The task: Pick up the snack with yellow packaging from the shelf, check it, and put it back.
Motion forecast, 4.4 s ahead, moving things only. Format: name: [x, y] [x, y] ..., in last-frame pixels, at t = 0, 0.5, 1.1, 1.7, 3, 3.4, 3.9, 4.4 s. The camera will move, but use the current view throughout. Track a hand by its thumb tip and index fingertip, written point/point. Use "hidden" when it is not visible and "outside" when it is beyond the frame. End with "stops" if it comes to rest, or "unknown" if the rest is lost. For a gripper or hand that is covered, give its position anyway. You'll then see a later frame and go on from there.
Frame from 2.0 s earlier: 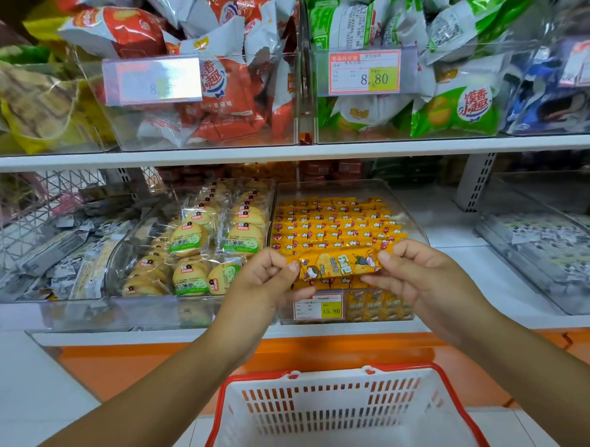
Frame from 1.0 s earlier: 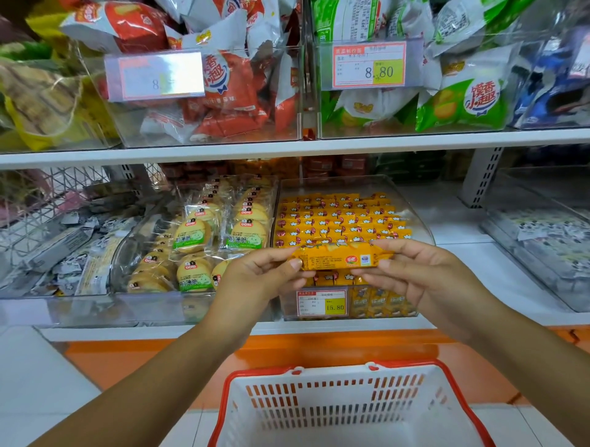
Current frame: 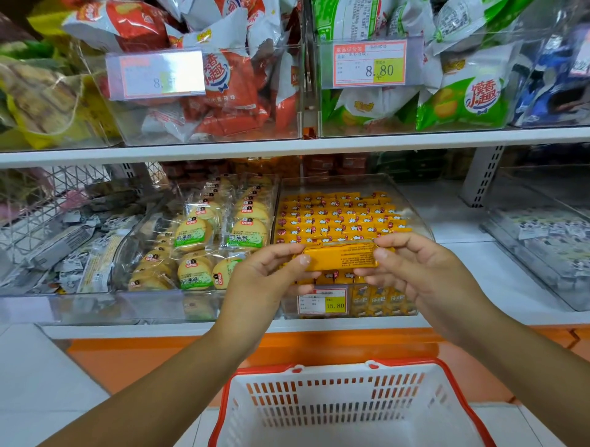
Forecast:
yellow snack packet: [339, 256] [339, 251] [352, 237] [324, 250] hidden hidden hidden hidden
yellow snack packet: hidden hidden hidden hidden [333, 248] [332, 266] stops
left hand: [303, 261]/[305, 247] [305, 268]/[303, 244] [311, 267]/[310, 250] [306, 305]/[302, 272] [311, 272]/[307, 245] [305, 275]/[302, 253] [291, 277]/[300, 249] [284, 262]/[289, 245]
right hand: [378, 256]/[370, 245] [377, 266]/[368, 235] [370, 229]/[373, 218] [321, 258]/[325, 247] [374, 229]/[367, 235] [363, 261]/[363, 256] [366, 271]/[353, 246] [366, 259]/[360, 249]

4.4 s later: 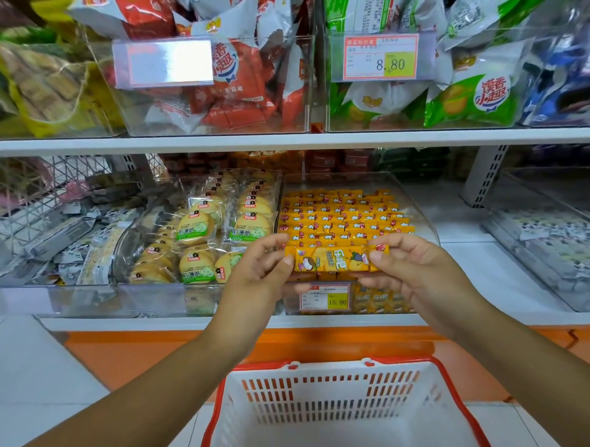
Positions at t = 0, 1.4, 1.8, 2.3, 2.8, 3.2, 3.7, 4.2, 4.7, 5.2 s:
yellow snack packet: [334, 259] [336, 260] [334, 264] [335, 261] [345, 243] [314, 239] [306, 259] hidden hidden hidden
yellow snack packet: hidden hidden hidden hidden hidden hidden hidden [290, 261] [322, 242] [332, 265]
left hand: [289, 257]/[293, 240] [296, 266]/[293, 260] [296, 258]/[288, 244] [302, 270]/[306, 254] [289, 256]/[294, 247] [286, 272]/[286, 251] [280, 282]/[285, 265] [277, 289]/[283, 271] [287, 257]/[285, 230] [302, 273]/[299, 253]
right hand: [372, 256]/[365, 246] [370, 261]/[368, 261] [370, 256]/[370, 245] [368, 257]/[358, 247] [358, 238]/[363, 225] [314, 238]/[318, 225] [304, 255]/[308, 261] [285, 242]/[287, 247] [362, 224]/[355, 227] [364, 262]/[360, 250]

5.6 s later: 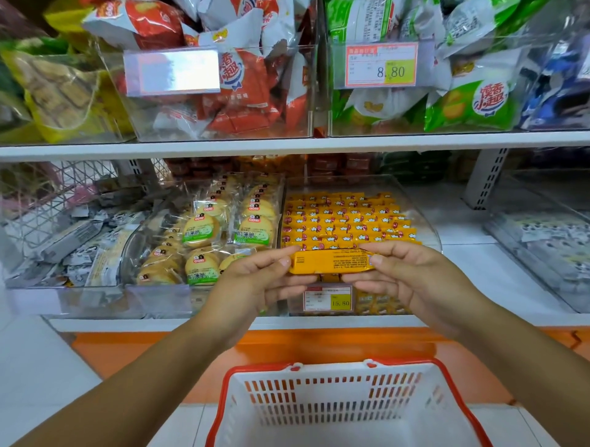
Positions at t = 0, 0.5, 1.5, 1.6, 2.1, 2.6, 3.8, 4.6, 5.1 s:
yellow snack packet: [332, 261] [334, 262] [333, 258] [334, 257] [333, 263] [332, 260] [300, 240] hidden hidden
yellow snack packet: hidden hidden hidden hidden hidden hidden hidden [291, 246] [326, 240]
left hand: [287, 263]/[299, 246] [293, 262]/[290, 273] [288, 263]/[297, 253] [289, 264]/[295, 249] [291, 261]/[290, 272] [296, 262]/[299, 248] [289, 271]/[280, 233] [288, 274]/[279, 235] [297, 255]/[296, 234]
right hand: [370, 259]/[354, 246] [369, 254]/[374, 267] [370, 260]/[358, 246] [369, 262]/[357, 244] [373, 257]/[366, 266] [367, 260]/[359, 248] [298, 236]/[305, 229] [284, 234]/[290, 239] [361, 224]/[358, 228]

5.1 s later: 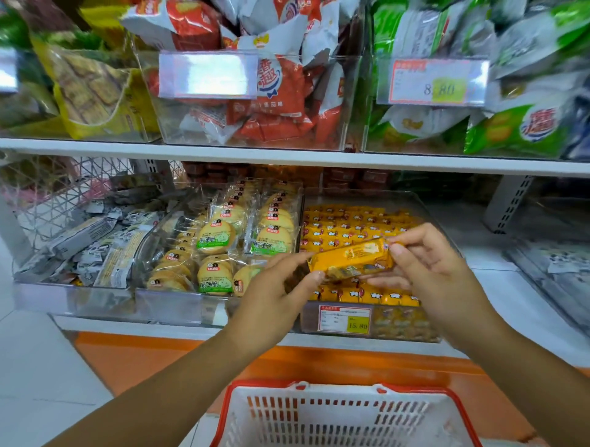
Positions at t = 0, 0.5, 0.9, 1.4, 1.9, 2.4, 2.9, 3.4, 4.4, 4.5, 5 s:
yellow snack packet: [351, 260] [366, 291] [360, 285] [358, 280] [359, 276] [362, 278] [359, 277] [357, 279] [366, 278] [368, 283] [346, 233]
left hand: [320, 274]/[317, 250] [332, 295]/[332, 271] [315, 289]/[329, 266] [314, 280]/[316, 293] [319, 276]/[322, 263] [316, 280]/[320, 276] [314, 281]/[318, 283] [310, 272]/[310, 260] [328, 290]/[328, 279] [328, 291]/[329, 299] [310, 279]/[301, 254]
right hand: [391, 247]/[388, 251] [398, 293]/[392, 278] [400, 285]/[380, 272] [398, 279]/[401, 285] [400, 278]/[392, 272] [404, 285]/[391, 273] [402, 288]/[401, 283] [399, 279]/[399, 270] [394, 275]/[393, 268] [395, 272]/[394, 273] [355, 232]/[360, 224]

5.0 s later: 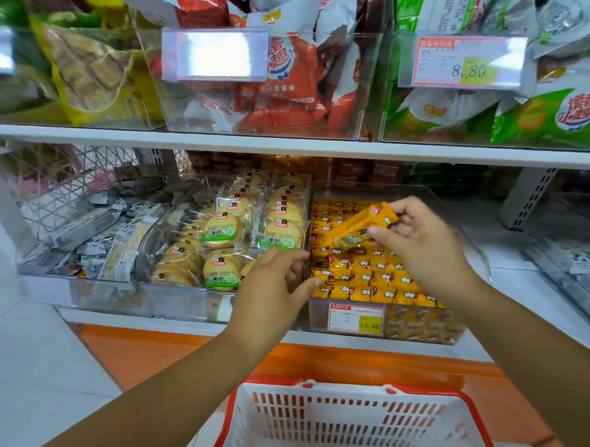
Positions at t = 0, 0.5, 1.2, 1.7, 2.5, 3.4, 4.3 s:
yellow snack packet: [358, 228] [321, 248] hidden hidden hidden hidden hidden
yellow snack packet: hidden hidden [342, 249] [381, 268] [376, 277] [368, 276] [375, 275]
left hand: [319, 276]/[310, 250] [314, 278]/[310, 249] [352, 312]/[327, 273] [353, 278]/[350, 253] [331, 288]/[342, 258] [324, 265]/[331, 261] [329, 280]/[328, 279]
right hand: [368, 227]/[374, 219] [328, 242]/[317, 242] [345, 227]/[347, 232] [423, 262]/[416, 251] [419, 282]/[407, 270] [408, 278]/[405, 271] [419, 281]/[411, 277]

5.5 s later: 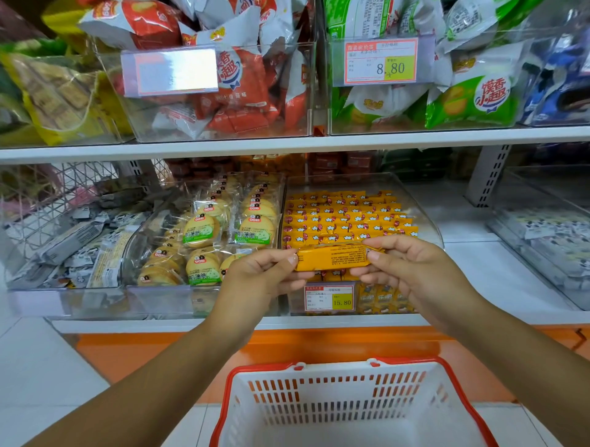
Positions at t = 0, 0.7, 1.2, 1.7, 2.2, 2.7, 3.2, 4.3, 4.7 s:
yellow snack packet: [333, 257] [356, 255] [319, 230] hidden hidden hidden hidden hidden hidden
yellow snack packet: hidden hidden hidden [330, 244] [334, 230] [374, 250] [365, 257] [353, 262] [355, 259]
left hand: [292, 259]/[302, 255] [324, 282]/[316, 268] [324, 314]/[314, 275] [333, 291]/[321, 260] [350, 278]/[328, 246] [349, 257]/[341, 239] [331, 263]/[332, 249] [311, 257]/[313, 253] [321, 268]/[321, 253]
right hand: [370, 257]/[362, 243] [382, 238]/[381, 240] [320, 218]/[321, 213] [320, 233]/[317, 234] [337, 213]/[340, 219] [411, 244]/[411, 244] [395, 255]/[394, 249] [389, 255]/[389, 253] [393, 261]/[384, 249]

